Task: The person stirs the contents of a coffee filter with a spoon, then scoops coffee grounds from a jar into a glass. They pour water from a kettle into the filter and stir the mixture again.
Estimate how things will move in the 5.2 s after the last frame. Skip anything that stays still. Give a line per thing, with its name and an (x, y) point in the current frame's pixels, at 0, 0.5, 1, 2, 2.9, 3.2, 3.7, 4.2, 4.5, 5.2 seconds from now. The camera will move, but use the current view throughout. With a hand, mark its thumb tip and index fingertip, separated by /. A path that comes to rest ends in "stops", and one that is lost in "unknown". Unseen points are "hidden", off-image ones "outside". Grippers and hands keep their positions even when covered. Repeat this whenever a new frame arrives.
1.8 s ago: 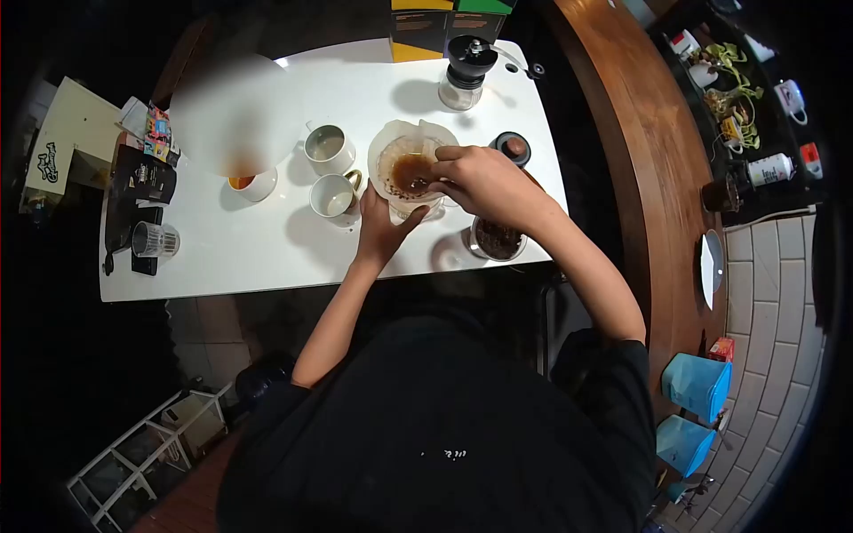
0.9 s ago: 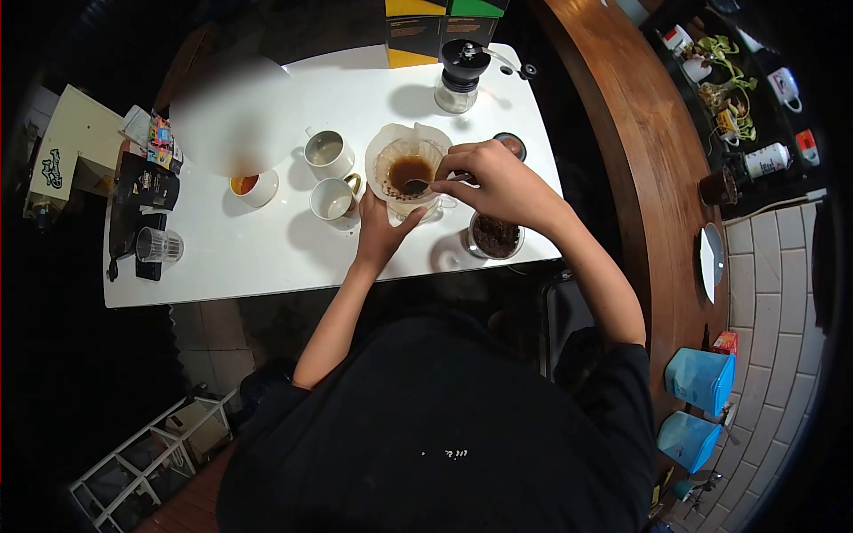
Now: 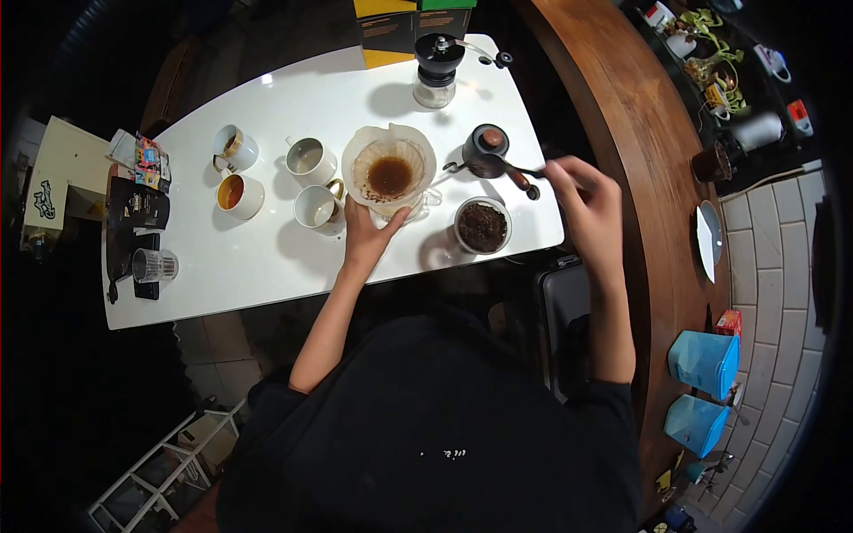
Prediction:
metal spoon: (517, 169) (524, 215) (388, 167) (404, 178) (543, 201) (526, 222) (427, 183) (410, 189) (416, 174) (419, 162)
left hand: (408, 211)/(375, 181) (408, 211)/(377, 181) (408, 203)/(385, 173) (408, 212)/(381, 179) (403, 215)/(362, 180) (387, 224)/(350, 198) (393, 219)/(349, 193) (393, 214)/(345, 183) (393, 212)/(346, 183) (388, 225)/(346, 199)
right hand: (548, 165)/(541, 177) (531, 246)/(542, 230) (397, 183)/(396, 171) (413, 179)/(419, 175) (565, 221)/(565, 218) (537, 244)/(542, 237) (441, 184)/(448, 193) (420, 182)/(431, 196) (422, 170)/(439, 177) (420, 152)/(443, 156)

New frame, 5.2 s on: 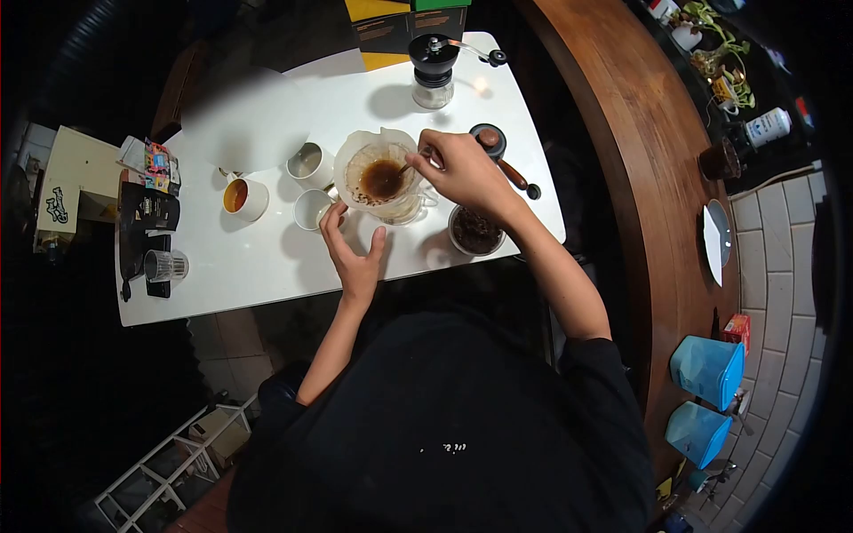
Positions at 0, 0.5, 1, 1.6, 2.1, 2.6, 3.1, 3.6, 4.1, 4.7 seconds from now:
metal spoon: (407, 167) (440, 160) (513, 236) (507, 234) (503, 241) (498, 225) (497, 229) (496, 233) (495, 228) (505, 236)
left hand: (381, 227)/(340, 203) (401, 246)/(364, 225) (491, 266)/(452, 205) (496, 261)/(460, 198) (496, 258)/(462, 204) stops
right hand: (407, 156)/(432, 159) (461, 157)/(463, 165) (538, 239)/(531, 255) (520, 248)/(522, 238) (518, 243)/(528, 248) (510, 226)/(517, 237) (510, 229)/(517, 241) (510, 235)/(519, 246) (504, 229)/(511, 235) (522, 235)/(528, 245)

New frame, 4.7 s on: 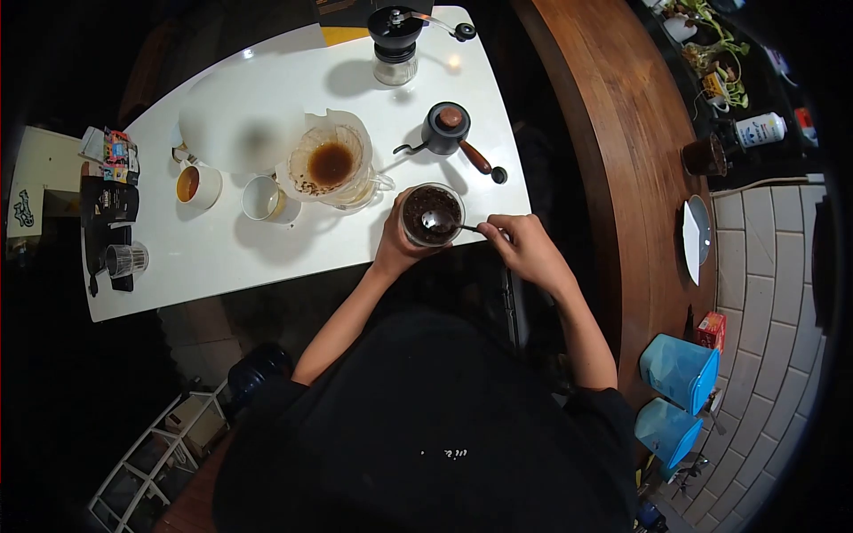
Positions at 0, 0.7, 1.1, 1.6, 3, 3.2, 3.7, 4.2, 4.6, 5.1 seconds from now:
metal spoon: (462, 227) (454, 209) (466, 223) (461, 212) (469, 215) (465, 224) (455, 214) (456, 215) (471, 221) (473, 218)
left hand: (451, 245)/(421, 190) (449, 246)/(422, 189) (453, 247)/(423, 189) (452, 247)/(421, 187) (451, 243)/(420, 187) (451, 242)/(422, 187) (452, 242)/(422, 187) (451, 247)/(421, 188) (449, 252)/(415, 188) (391, 255)/(356, 217)
right hand: (482, 226)/(489, 236) (474, 211)/(482, 222) (484, 221)/(491, 234) (477, 210)/(480, 216) (493, 210)/(489, 209) (488, 220)/(483, 220) (477, 213)/(476, 213) (474, 212)/(482, 219) (481, 231)/(496, 236) (488, 238)/(502, 245)

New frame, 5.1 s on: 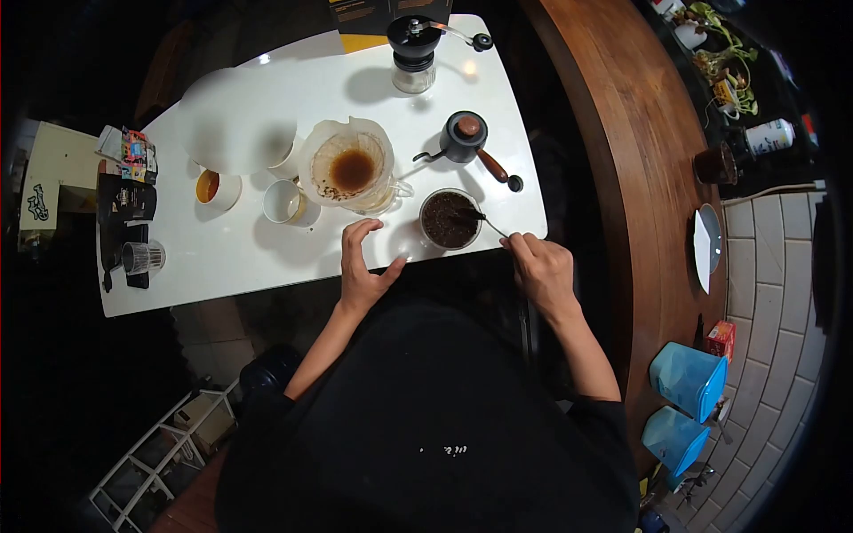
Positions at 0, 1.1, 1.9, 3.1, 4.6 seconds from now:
metal spoon: (490, 225) (378, 165) (374, 182) (484, 211) (370, 179)
left hand: (410, 260)/(377, 222) (363, 211)/(298, 175) (361, 206)/(310, 167) (359, 204)/(319, 164) (375, 201)/(352, 170)
right hand: (505, 245)/(518, 252) (378, 161)/(394, 160) (382, 165)/(400, 177) (497, 212)/(514, 220) (380, 185)/(384, 182)

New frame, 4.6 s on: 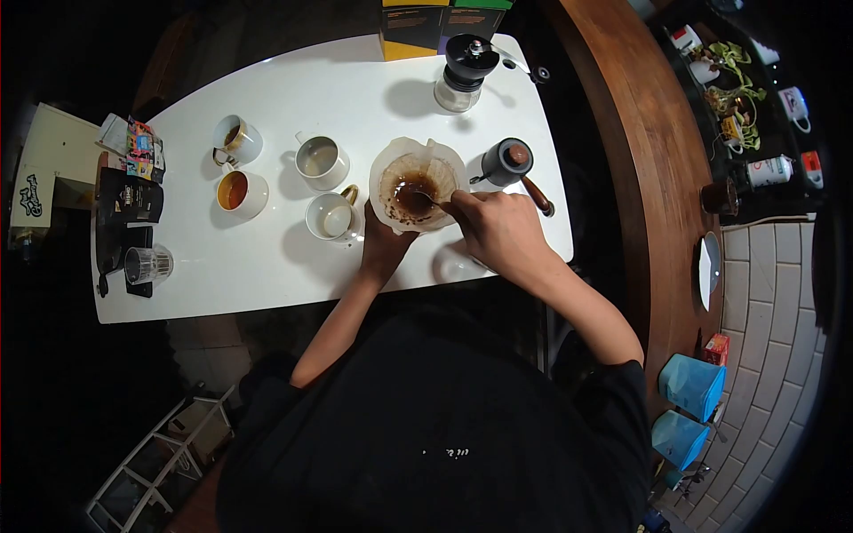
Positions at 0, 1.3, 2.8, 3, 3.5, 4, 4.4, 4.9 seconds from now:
metal spoon: (437, 203) (551, 223) (455, 179) stops
glass of coffee grounds: (496, 248) (496, 248) (496, 248) (496, 248) (498, 247) (634, 269) (713, 258) (708, 250)
left hand: (428, 222)/(405, 188) (395, 251)/(350, 216) (450, 296)/(441, 277) (473, 288)/(454, 244) (507, 275)/(484, 223) (592, 319)/(575, 238) (565, 303)/(559, 268) (549, 287)/(544, 259)
right hand: (457, 213)/(458, 209) (584, 236)/(587, 253) (562, 172)/(560, 176) (568, 251)/(568, 236) (486, 273)/(513, 225) (609, 287)/(647, 245) (713, 260)/(717, 236) (702, 243)/(713, 229)

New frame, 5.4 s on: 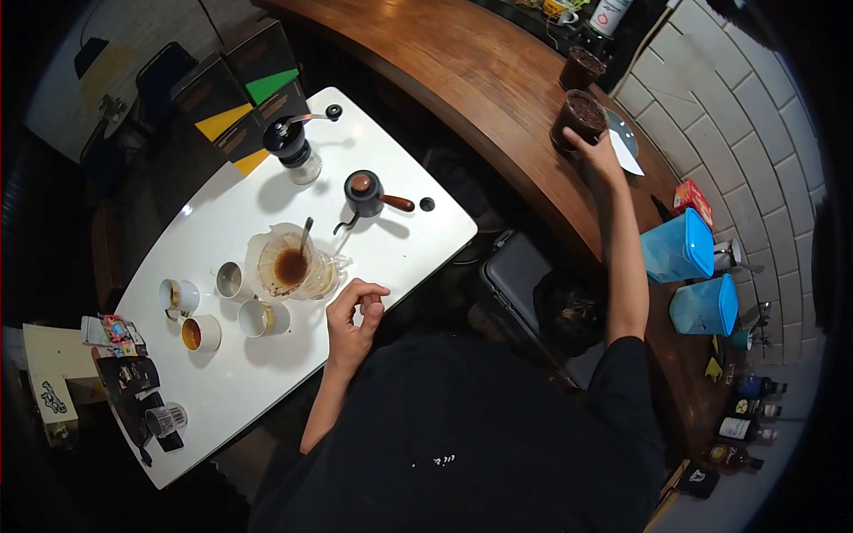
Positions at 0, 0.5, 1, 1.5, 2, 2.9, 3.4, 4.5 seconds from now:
glass of coffee grounds: (578, 124) (561, 122) stops
black gooseneck kettle: (364, 193) (364, 193) (362, 194) (359, 172) (278, 167) (249, 207) (271, 203) (283, 149)
left hand: (386, 300)/(384, 295) (294, 325)/(293, 335) (282, 310)/(280, 323) (290, 303)/(273, 307) (282, 301)/(269, 304) (276, 308)/(266, 307) stops
right hand: (564, 131)/(578, 111) (417, 191)/(425, 185) (374, 190)/(387, 212) (373, 170)/(391, 194) (287, 175)/(318, 184) (256, 214)/(284, 208) (279, 212)/(306, 204) (287, 158)/(319, 151)

